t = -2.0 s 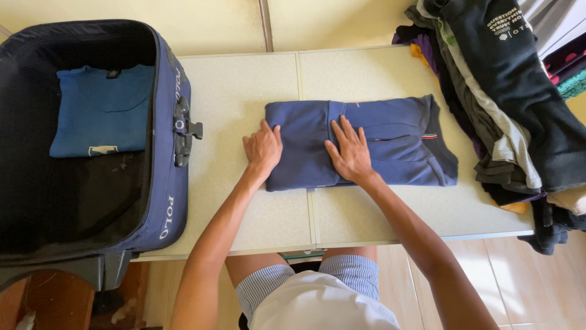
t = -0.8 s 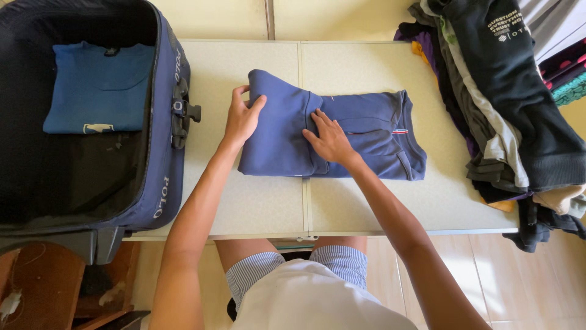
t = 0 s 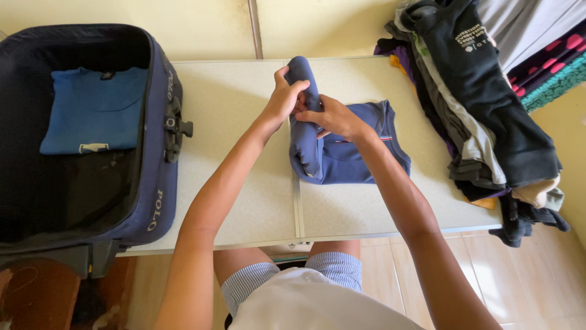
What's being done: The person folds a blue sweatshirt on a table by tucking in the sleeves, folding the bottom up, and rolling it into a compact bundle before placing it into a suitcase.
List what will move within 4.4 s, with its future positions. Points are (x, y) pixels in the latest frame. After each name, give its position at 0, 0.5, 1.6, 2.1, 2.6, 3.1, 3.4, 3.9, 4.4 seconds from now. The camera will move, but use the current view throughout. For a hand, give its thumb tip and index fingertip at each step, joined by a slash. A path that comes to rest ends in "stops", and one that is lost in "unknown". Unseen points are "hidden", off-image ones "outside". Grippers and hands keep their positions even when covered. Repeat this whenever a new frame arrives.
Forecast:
navy blue sweatshirt: (339, 133) (351, 129) (361, 135) (361, 134) (361, 134) (361, 134) (361, 132) (356, 134) (335, 128)
left hand: (307, 82)/(284, 68) (309, 107)/(310, 92) (363, 132)/(357, 106) (378, 115)/(384, 99) (376, 117)/(380, 94) (353, 111)/(359, 98) (354, 108)/(357, 91) (345, 111)/(348, 94) (303, 121)/(301, 103)
right hand: (300, 112)/(301, 107) (358, 114)/(349, 100) (366, 140)/(388, 116) (364, 143)/(385, 123) (365, 145)/(385, 124) (345, 142)/(368, 116) (343, 149)/(360, 122) (343, 150)/(357, 124) (338, 142)/(340, 117)

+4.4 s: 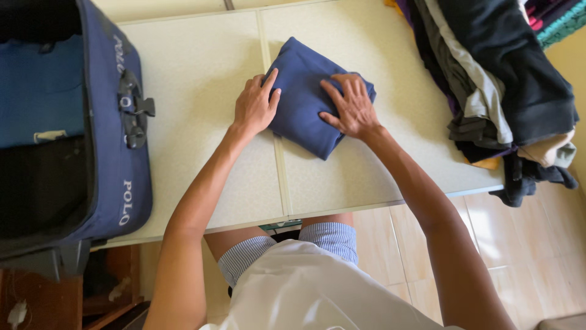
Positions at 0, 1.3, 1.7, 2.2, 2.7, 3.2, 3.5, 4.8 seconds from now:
navy blue sweatshirt: (316, 98) (294, 104) stops
left hand: (280, 93)/(276, 71) (269, 99)/(249, 73) (269, 102)/(248, 75) (269, 103)/(249, 76) (268, 103)/(248, 77) (268, 103)/(247, 78) (265, 102)/(243, 78) (269, 122)/(245, 97)
right hand: (318, 115)/(321, 85) (316, 97)/(327, 78) (271, 91)/(272, 64) (321, 78)/(333, 53) (287, 121)/(300, 91) (295, 116)/(310, 89) (295, 115)/(309, 89) (336, 121)/(339, 95)

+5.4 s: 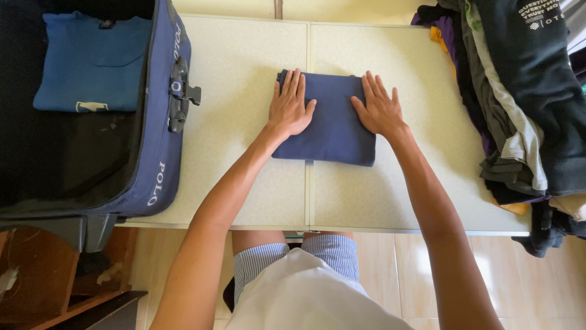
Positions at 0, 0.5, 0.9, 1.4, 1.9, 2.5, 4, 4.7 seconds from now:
navy blue sweatshirt: (325, 118) (325, 118) (325, 118) (325, 118) (325, 120) (325, 121) (323, 115) (313, 96)
left hand: (314, 101)/(300, 74) (315, 101)/(302, 73) (315, 101)/(301, 74) (333, 99)/(331, 82) (368, 105)/(355, 97) (367, 106)/(365, 103) (360, 98)/(349, 81) (300, 78)/(305, 69)
right hand: (353, 98)/(366, 76) (325, 131)/(337, 102) (348, 132)/(363, 108) (361, 124)/(382, 105) (371, 111)/(388, 97) (385, 107)/(387, 96) (362, 111)/(363, 101) (338, 116)/(328, 118)

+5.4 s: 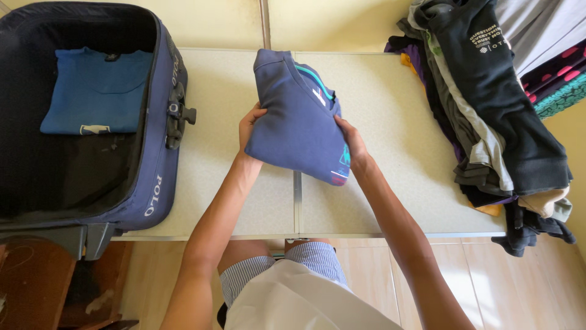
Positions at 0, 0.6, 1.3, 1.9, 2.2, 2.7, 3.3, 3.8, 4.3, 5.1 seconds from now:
navy blue sweatshirt: (298, 119) (304, 132) (302, 127) stops
left hand: (265, 109)/(274, 97) (258, 129)/(260, 116) (290, 144)/(277, 120) (293, 141)/(278, 118) (291, 113)/(270, 93) (284, 108)/(262, 91) (317, 130)/(306, 107) (305, 154)/(280, 124) (305, 155)/(282, 126) (299, 154)/(283, 127)
right hand: (337, 116)/(322, 121) (339, 119)/(358, 107) (305, 145)/(328, 116) (313, 122)/(335, 98) (314, 124)/(335, 99) (294, 155)/(298, 125) (328, 149)/(339, 124) (334, 151)/(348, 128) (313, 130)/(338, 107) (306, 150)/(312, 123)

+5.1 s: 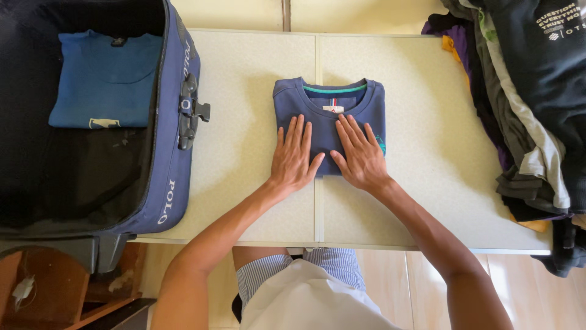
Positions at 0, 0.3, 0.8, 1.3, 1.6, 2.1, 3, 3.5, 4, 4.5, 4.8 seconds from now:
navy blue sweatshirt: (330, 127) (330, 127) (330, 127) (333, 135) (333, 145) (347, 155) (337, 182) (339, 191) (349, 195) (341, 192) (324, 200)
left hand: (323, 154)/(306, 123) (317, 152)/(299, 122) (313, 150)/(283, 121) (305, 136)/(277, 119) (297, 136)/(288, 122) (303, 151)/(293, 116) (294, 172)/(298, 151) (292, 179)/(297, 157) (300, 185)/(303, 161) (291, 187)/(291, 163) (275, 197)/(274, 172)
right hand: (332, 151)/(340, 121) (350, 154)/(365, 125) (378, 139)/(383, 126) (371, 138)/(394, 124) (376, 147)/(391, 128) (397, 151)/(411, 125) (389, 180)/(389, 156) (390, 193)/(394, 163) (396, 194)/(399, 163) (389, 183)/(386, 152) (375, 186)/(368, 154)

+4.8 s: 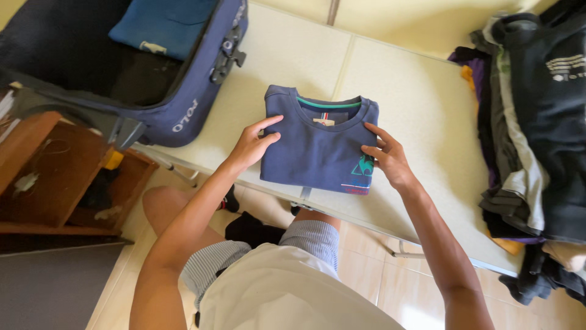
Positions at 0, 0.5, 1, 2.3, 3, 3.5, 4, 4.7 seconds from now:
navy blue sweatshirt: (319, 140) (285, 143) (262, 134) (239, 54) (186, 35) outside (175, 8) (187, 22)
left hand: (279, 137)/(284, 118) (241, 142)/(246, 122) (212, 138)/(214, 116) (176, 59)/(174, 29) (127, 35)/(131, 15) outside outside (146, 10)/outside
right hand: (364, 149)/(365, 124) (332, 147)/(332, 122) (311, 128)/(309, 104) (297, 46)/(295, 12) (237, 24)/outside outside (206, 10)/outside (210, 23)/(227, 6)

